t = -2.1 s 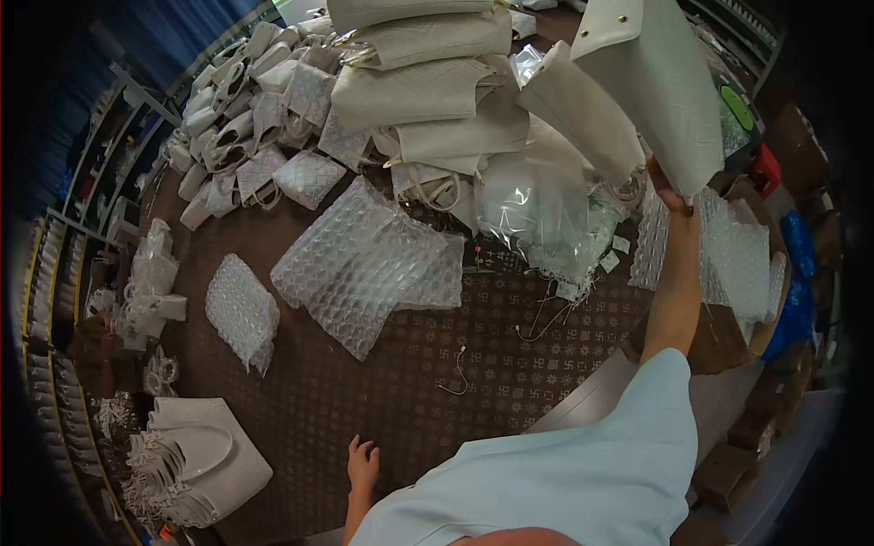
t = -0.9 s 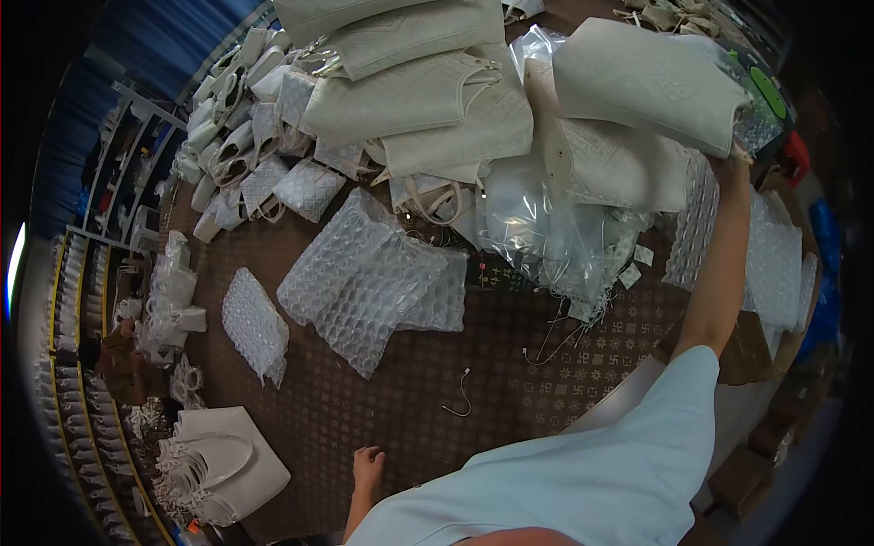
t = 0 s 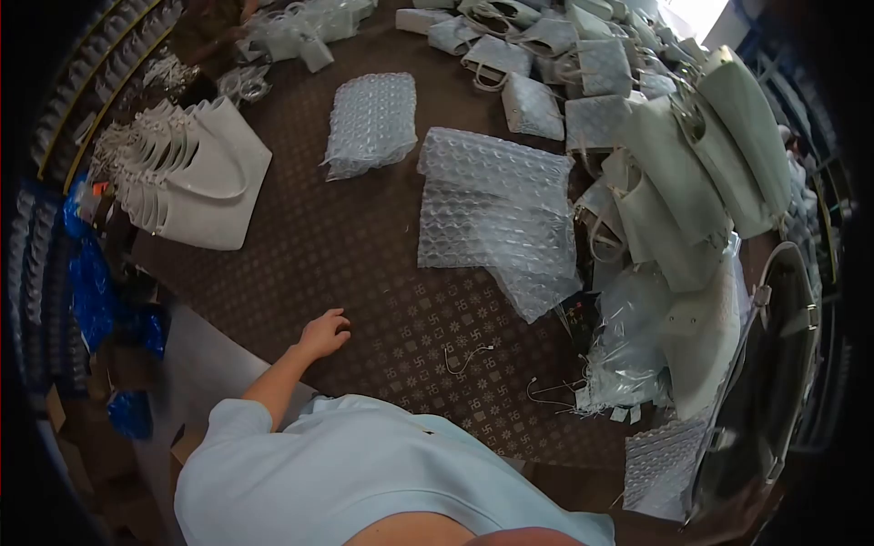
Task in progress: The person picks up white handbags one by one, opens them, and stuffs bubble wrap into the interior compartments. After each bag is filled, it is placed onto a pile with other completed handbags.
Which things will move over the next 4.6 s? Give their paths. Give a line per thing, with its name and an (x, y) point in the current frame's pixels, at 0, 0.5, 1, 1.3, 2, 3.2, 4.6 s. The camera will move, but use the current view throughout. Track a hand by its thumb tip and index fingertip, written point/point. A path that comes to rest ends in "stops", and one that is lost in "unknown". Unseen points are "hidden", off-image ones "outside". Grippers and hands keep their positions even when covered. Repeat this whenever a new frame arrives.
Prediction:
white handbag: (758, 389) (542, 118) (368, 92) (377, 121) stops
white handbag: (703, 334) (703, 334) (703, 334) (703, 334) (701, 331) (304, 279) (342, 99)
bubble wrap sheet: (371, 123) (372, 122) (361, 230) (360, 239) (355, 206) (355, 206) (331, 259)
left hand: (347, 335)/(347, 323) (358, 185)/(356, 152) (304, 280)/(307, 276) (301, 297)/(305, 290) (322, 280)/(329, 264) (227, 244)/(260, 243) (176, 189)/(163, 174)
right hand: (762, 477)/(772, 470) (645, 177)/(648, 159) (385, 94)/(363, 83) (415, 142)/(407, 125) (703, 396)/(692, 402) (365, 293)/(378, 289) (343, 298)/(339, 267)

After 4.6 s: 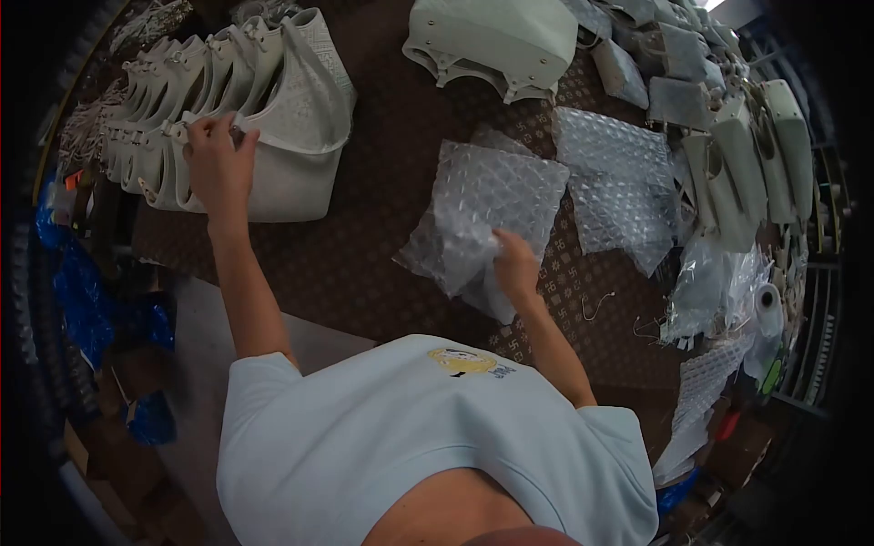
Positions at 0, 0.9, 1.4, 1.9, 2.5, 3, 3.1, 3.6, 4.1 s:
white handbag: (294, 136) (521, 283) (531, 297) (487, 216) (483, 217) (486, 218) (492, 221) (542, 247) (526, 241)
bubble wrap sheet: (489, 218) (692, 306) (692, 306) (692, 306) (653, 300) (653, 328) (657, 328) (729, 333) (567, 416)
left hand: (256, 135)/(226, 114) (478, 331)/(490, 326) (512, 377)/(529, 351) (454, 264)/(470, 241) (458, 280)/(461, 262) (451, 284)/(446, 275) (454, 289)/(446, 282) (512, 308)/(517, 299) (497, 312)/(500, 311)
right hand: (506, 260)/(504, 228) (611, 275)/(613, 226) (628, 262)/(641, 249) (632, 278)/(664, 263) (607, 311)/(611, 288) (611, 312)/(639, 298) (627, 316)/(646, 300) (798, 267)/(797, 234) (589, 290)/(570, 286)

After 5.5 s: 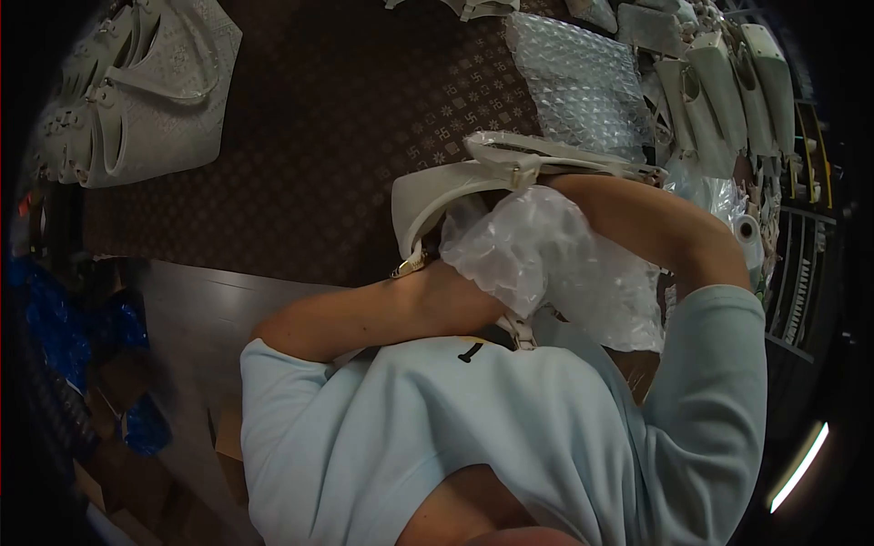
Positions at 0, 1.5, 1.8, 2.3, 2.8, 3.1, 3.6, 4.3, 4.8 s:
white handbag: (478, 191) (489, 215) (487, 218) (489, 212) (493, 210) (526, 206) (524, 188) stops
bubble wrap sheet: (546, 259) (499, 208) (501, 222) (509, 208) (499, 211) (521, 191) stops
bubble wrap sheet: (576, 75) (576, 75) (576, 75) (576, 75) (576, 75) (576, 75) (577, 75) (589, 106) (614, 21)
left hand: (511, 294)/(528, 279) (457, 210)/(471, 180) (444, 203)/(449, 199) (434, 199)/(441, 183) (479, 215)/(477, 172) (499, 227)/(493, 173) (422, 122)/(407, 103) (363, 103)/(363, 91) (644, 29)/outside
right hand: (475, 196)/(470, 189) (526, 201)/(517, 179) (521, 201)/(509, 176) (553, 192)/(528, 163) (534, 222)/(507, 198) (653, 115)/(648, 80) (574, 85)/(573, 55) (586, 171)/(579, 116) (683, 97)/(692, 52)

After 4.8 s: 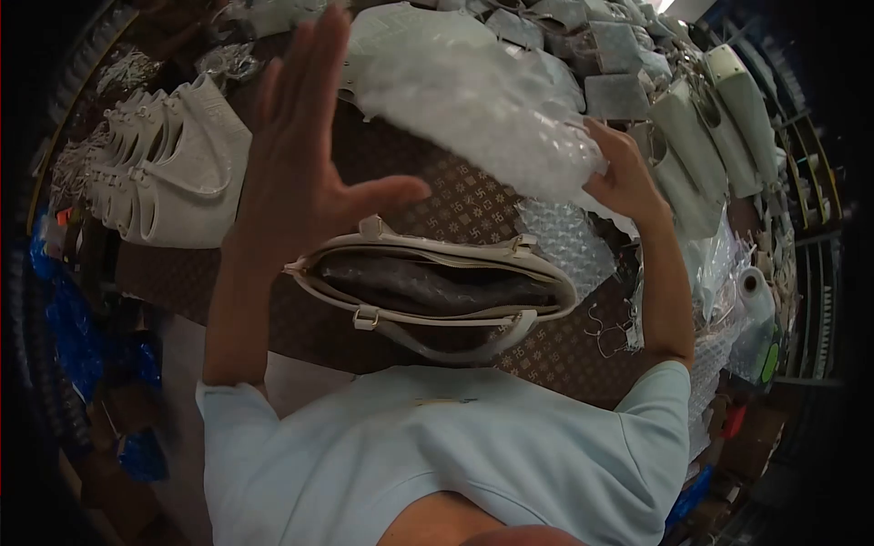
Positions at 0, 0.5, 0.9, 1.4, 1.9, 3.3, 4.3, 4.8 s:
white handbag: (430, 283) (430, 283) (393, 285) (440, 311) (429, 322) (467, 284) (470, 306) (451, 325)
bubble wrap sheet: (478, 116) (493, 170) (483, 226) (486, 200) (487, 252) (429, 280) (444, 314) (444, 335)
left hand: (400, 141)/(364, 43) (438, 173)/(464, 74) (343, 275)/(348, 276) (386, 341)/(401, 334) (354, 335)/(359, 317) (355, 263)/(355, 246) (377, 289)/(379, 284) (370, 339)/(368, 337)
right hand: (575, 166)/(572, 113) (508, 208)/(520, 60) (536, 314)/(529, 261) (476, 247)/(461, 221) (455, 327)/(450, 304) (380, 325)/(381, 326) (484, 374)/(460, 347) (515, 334)/(509, 323)

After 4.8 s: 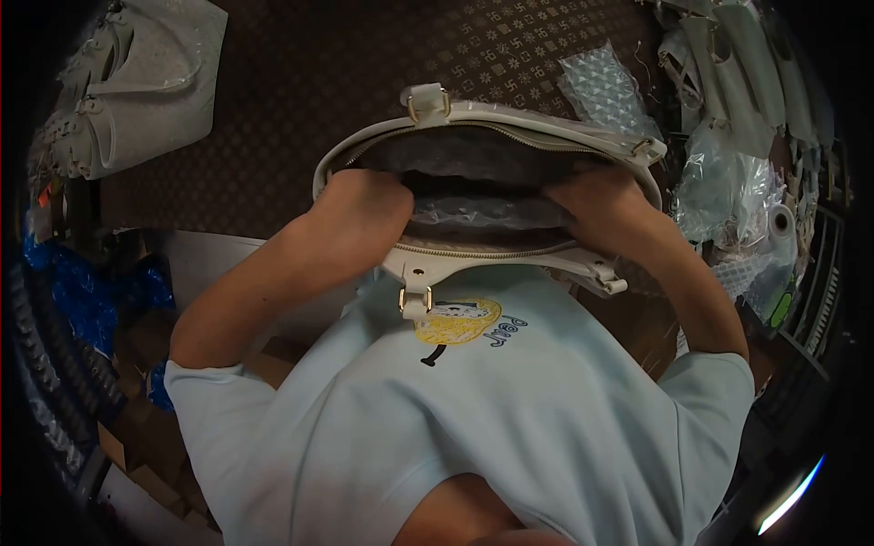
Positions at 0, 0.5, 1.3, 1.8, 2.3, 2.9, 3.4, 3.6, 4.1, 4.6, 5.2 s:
white handbag: (485, 195) (492, 193) (501, 192) (513, 181) (503, 176) (528, 191) (521, 175) (519, 177) (468, 130) (466, 127) (460, 169)
bubble wrap sheet: (485, 212) (492, 217) (505, 225) (493, 200) (478, 195) (529, 221) (480, 191) stops
left hand: (388, 221)/(386, 217) (414, 191)/(417, 182) (416, 187)/(423, 177) (378, 126)/(392, 89) (375, 133)/(385, 101) (534, 198)/(478, 203) (470, 180)/(464, 176) (463, 179)/(456, 174) (412, 114)/(432, 122) (414, 110)/(417, 125) (425, 118)/(407, 164)
right hand: (572, 216)/(564, 201) (583, 207)/(582, 205) (594, 213)/(577, 197) (553, 195)/(524, 168) (503, 187)/(473, 157) (576, 220)/(568, 205) (571, 202)/(568, 202) (577, 202)/(574, 201) (606, 202)/(593, 180) (502, 311)/(492, 302) (581, 30)/(573, 32)

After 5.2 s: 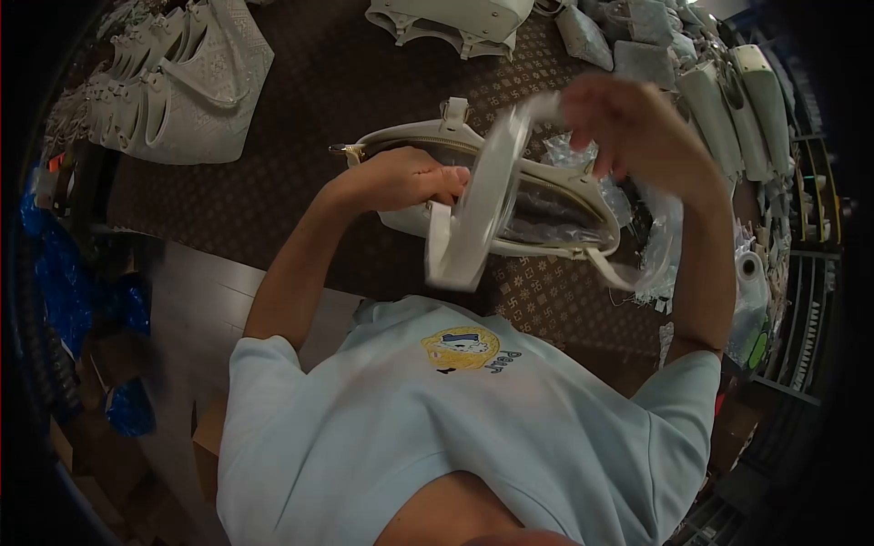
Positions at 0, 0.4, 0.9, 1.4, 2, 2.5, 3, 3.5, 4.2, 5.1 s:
white handbag: (492, 195) (490, 196) (487, 208) (511, 203) (502, 216) (501, 193) (497, 190) (540, 174) (575, 171) (509, 181)
left hand: (463, 165)/(439, 202) (445, 207)/(435, 218) (439, 216)/(434, 221) (463, 243)/(495, 173) (466, 273)/(459, 217) (471, 246)/(444, 209) (468, 242)/(444, 211) (447, 110)/(460, 114) (622, 6)/outside (485, 177)/(468, 172)
right hand: (572, 108)/(567, 110) (479, 213)/(477, 214) (487, 227)/(483, 229) (512, 179)/(495, 199) (559, 277)/(538, 242) (532, 223)/(537, 212) (532, 221)/(542, 218) (640, 159)/(616, 175) (643, 178)/(619, 135) (529, 184)/(526, 179)

